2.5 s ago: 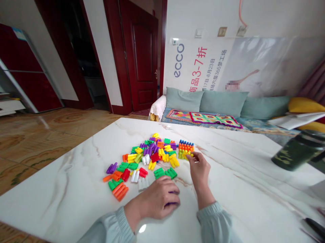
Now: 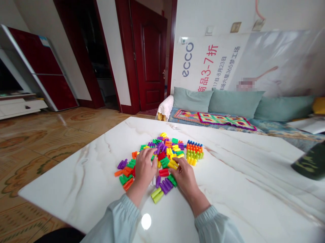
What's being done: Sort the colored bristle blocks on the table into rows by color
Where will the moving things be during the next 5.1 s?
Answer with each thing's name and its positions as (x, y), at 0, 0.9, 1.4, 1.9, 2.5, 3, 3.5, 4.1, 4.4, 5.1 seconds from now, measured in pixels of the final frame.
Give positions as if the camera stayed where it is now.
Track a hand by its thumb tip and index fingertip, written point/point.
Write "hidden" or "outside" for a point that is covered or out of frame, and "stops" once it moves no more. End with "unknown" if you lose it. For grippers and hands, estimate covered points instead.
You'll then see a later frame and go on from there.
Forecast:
yellow bristle block: hidden (162, 156) (169, 163) (207, 163) (201, 164) stops
red bristle block: (162, 156) (162, 156) (162, 156) (162, 156) (162, 156) (162, 156) (162, 156) (167, 159) (173, 162) (189, 165)
left hand: (155, 158)/(158, 150) (162, 158)/(158, 152) (171, 167)/(167, 163) (165, 159)/(165, 158) (162, 157)/(162, 156) (160, 160)/(162, 156) (158, 165)/(167, 155) (167, 161)/(161, 158) (171, 166)/(167, 165) (165, 158)/(166, 162)
right hand: (172, 167)/(172, 160) (173, 164)/(173, 158) (171, 168)/(170, 160) (208, 163)/(210, 159) (205, 159)/(208, 155) (171, 174)/(172, 172) (171, 175)/(171, 172) (170, 171)/(170, 165) (173, 166)/(173, 165) (196, 164)/(193, 163)

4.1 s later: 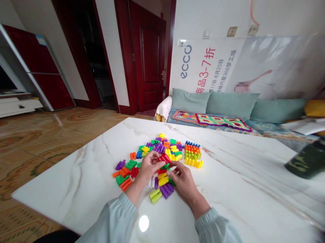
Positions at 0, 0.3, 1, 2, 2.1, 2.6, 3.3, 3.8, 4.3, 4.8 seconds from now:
red bristle block: (165, 159) (171, 163) (187, 165) stops
red bristle block: (135, 172) (135, 172) (135, 172) (134, 171) (134, 171) (139, 170) (157, 160) (170, 168) (199, 167) (194, 168)
green bristle block: (172, 181) (172, 181) (172, 181) (172, 181) (172, 181) (172, 181) (172, 181) (172, 181) (172, 181) (169, 173)
left hand: (166, 162)/(159, 159) (169, 166)/(165, 165) (163, 158)/(164, 163) (139, 163)/(141, 161) (132, 172)/(136, 165) (136, 171)/(144, 166) (158, 162)/(156, 158) (170, 169)/(171, 161) (174, 197)/(177, 179) (163, 172)/(171, 170)
right hand: (168, 171)/(168, 165) (171, 166)/(171, 166) (194, 164)/(191, 163) (175, 169)/(174, 168) (175, 169)/(174, 168) (173, 171)/(171, 171) (173, 168)/(172, 163) (178, 167)/(174, 166) (202, 171)/(199, 167) (195, 165)/(197, 163)

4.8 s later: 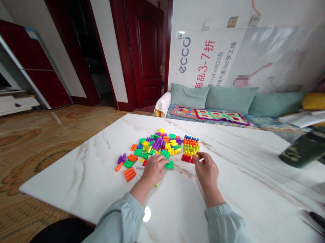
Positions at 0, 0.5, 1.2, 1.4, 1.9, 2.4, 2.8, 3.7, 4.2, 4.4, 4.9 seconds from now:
green bristle block: (169, 165) (172, 166) (172, 165) (173, 165) (174, 162) (174, 159) (180, 157) (185, 162) stops
left hand: (163, 164)/(170, 163) (166, 165)/(169, 158) (162, 166)/(167, 160) (162, 163)/(167, 159) (163, 159)/(169, 156) (161, 158)/(167, 154) (161, 159)/(166, 157) (161, 160)/(165, 156) (160, 159)/(165, 157) (162, 163)/(168, 159) (161, 165)/(166, 161)
right hand: (194, 157)/(195, 156) (171, 171)/(170, 160) (173, 169)/(170, 160) (174, 168)/(170, 158) (177, 167)/(171, 161) (175, 164)/(173, 158) (183, 160)/(181, 155) (189, 161)/(186, 159) (187, 159)/(183, 158) (176, 165)/(171, 156) (174, 170)/(169, 156)

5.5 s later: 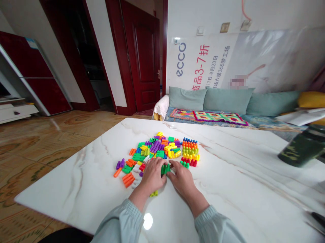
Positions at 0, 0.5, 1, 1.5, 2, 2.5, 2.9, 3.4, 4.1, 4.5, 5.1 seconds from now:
green bristle block: (166, 169) (178, 162) (195, 166) stops
green bristle block: (160, 154) (160, 154) (160, 154) (160, 154) (160, 154) (160, 153) (168, 157) (171, 162) (171, 162) (166, 171) (167, 162)
left hand: (163, 174)/(167, 166) (168, 174)/(168, 163) (165, 170)/(167, 167) (163, 167)/(165, 167) (164, 166)/(166, 156) (164, 168)/(164, 157) (165, 164)/(168, 156) (169, 170)/(173, 169) (168, 169)/(169, 171) (154, 156)/(155, 153) (159, 195)/(159, 181)
right hand: (171, 172)/(169, 162) (182, 167)/(180, 162) (200, 169)/(197, 165) (199, 164)/(197, 161) (176, 175)/(168, 174) (175, 175)/(168, 175) (171, 168)/(171, 163) (174, 165)/(175, 163) (172, 167)/(173, 167) (172, 175)/(172, 175) (170, 172)/(167, 167)

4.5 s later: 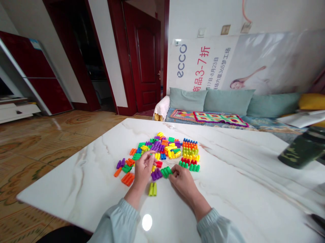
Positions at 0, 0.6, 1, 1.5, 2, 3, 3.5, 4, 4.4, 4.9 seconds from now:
green bristle block: (167, 171) (168, 162) stops
lime green bristle block: (153, 189) (153, 189) (155, 171) (158, 157) stops
purple bristle block: (156, 146) (156, 146) (156, 146) (158, 144) (160, 147) (167, 160) (168, 161) (190, 157) (181, 169) (181, 169)
left hand: (155, 156)/(156, 153) (159, 195)/(159, 180) (152, 172)/(159, 167) (157, 151)/(160, 138) (157, 150)/(161, 144) (165, 157)/(168, 151) (165, 155)/(168, 152) (165, 155)/(165, 152) (170, 160)/(167, 156) (171, 163)/(169, 156)
right hand: (172, 175)/(172, 175) (170, 172)/(167, 167) (169, 172)/(166, 169) (170, 172)/(165, 169) (169, 173)/(165, 169) (169, 166)/(170, 159) (169, 168)/(171, 162) (193, 161)/(192, 156) (186, 170)/(184, 168) (186, 169)/(183, 166)

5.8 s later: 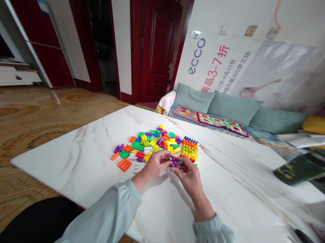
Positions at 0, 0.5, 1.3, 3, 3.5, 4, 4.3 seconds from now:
purple bristle block: hidden (157, 164) (157, 155) (181, 167) stops
purple bristle block: (175, 163) (167, 168) (165, 167) (165, 173) (165, 173) (196, 170) (199, 171)
left hand: (173, 162)/(175, 157) (156, 166)/(162, 158) (157, 155)/(159, 152) unknown
right hand: (172, 167)/(174, 160) (168, 171)/(166, 166) (165, 169)/(167, 162) (166, 178)/(164, 170) (166, 177)/(164, 171) (198, 170)/(198, 167) (201, 172)/(201, 169)

